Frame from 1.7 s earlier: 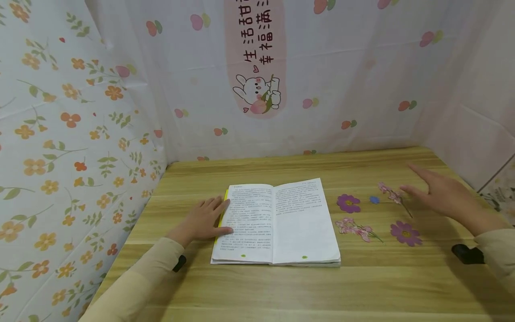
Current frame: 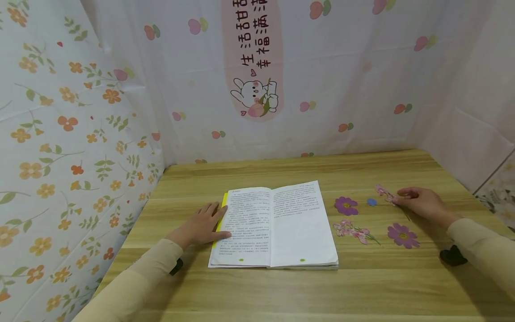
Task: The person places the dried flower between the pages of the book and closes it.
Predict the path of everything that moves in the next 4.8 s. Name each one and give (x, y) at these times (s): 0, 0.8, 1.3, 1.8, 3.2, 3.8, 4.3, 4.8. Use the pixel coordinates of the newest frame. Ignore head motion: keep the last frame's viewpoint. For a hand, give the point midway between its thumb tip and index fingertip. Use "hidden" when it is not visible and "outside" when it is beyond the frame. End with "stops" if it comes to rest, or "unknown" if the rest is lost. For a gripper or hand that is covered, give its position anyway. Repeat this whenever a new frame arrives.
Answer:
pink dried flower sprig: (389, 197) (389, 196) (388, 196) (387, 195) (311, 187) (284, 208) (280, 213) (276, 213)
right hand: (400, 196) (399, 197) (401, 196) (399, 191) (316, 190) (289, 209) (285, 215) (281, 217)

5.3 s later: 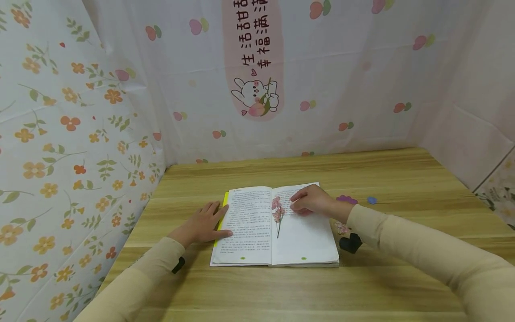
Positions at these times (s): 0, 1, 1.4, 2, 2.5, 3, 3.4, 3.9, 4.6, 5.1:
right hand: (294, 205) (309, 193) (311, 195) (311, 195) (309, 187) (310, 172) (308, 175) (301, 175) (270, 209) (262, 230)

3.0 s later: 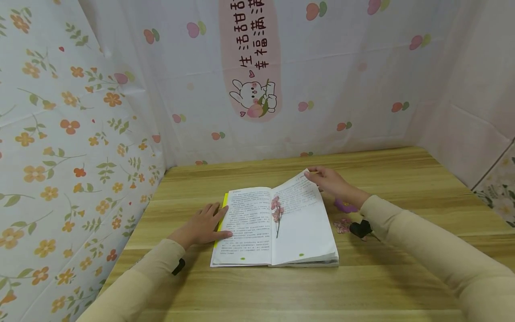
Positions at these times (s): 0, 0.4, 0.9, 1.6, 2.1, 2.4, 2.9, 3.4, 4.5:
right hand: (309, 172) (306, 175) (299, 175) (269, 209) (262, 230) (259, 238) (256, 243) (255, 246) (284, 218)

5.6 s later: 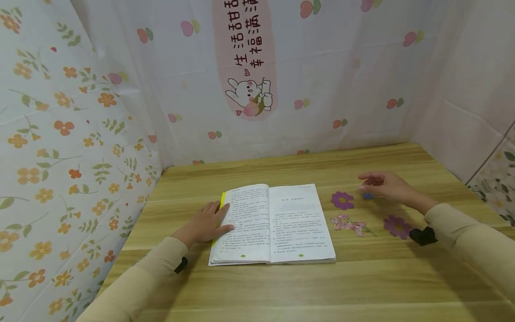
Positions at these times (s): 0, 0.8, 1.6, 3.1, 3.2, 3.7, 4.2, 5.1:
small blue dried flower: (367, 195) (366, 195) (368, 194) (288, 200) (284, 203) (274, 210) (275, 217) (275, 217)
right hand: (363, 184) (370, 194) (370, 194) (291, 203) (287, 206) (277, 212) (280, 207) (306, 194)

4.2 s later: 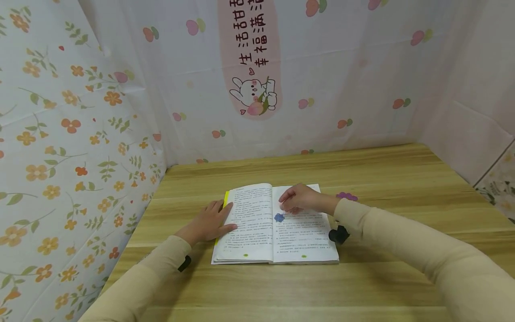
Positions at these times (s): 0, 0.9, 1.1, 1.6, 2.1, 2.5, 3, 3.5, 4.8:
right hand: (284, 206) (310, 194) (311, 193) (311, 193) (306, 179) (307, 169) (297, 183) (273, 212) (258, 237)

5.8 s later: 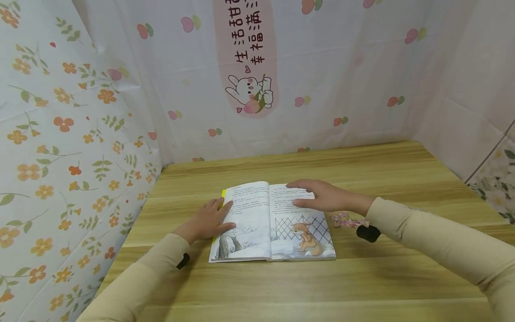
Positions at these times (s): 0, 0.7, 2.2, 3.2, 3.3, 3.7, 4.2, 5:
purple pressed cosmos flower: (398, 221) (398, 221) (399, 224) (388, 212) (385, 208) (367, 197) (331, 199) (287, 207)
right hand: (291, 196) (358, 192) (403, 217) (398, 209) (395, 206) (376, 198) (339, 198) (292, 202)

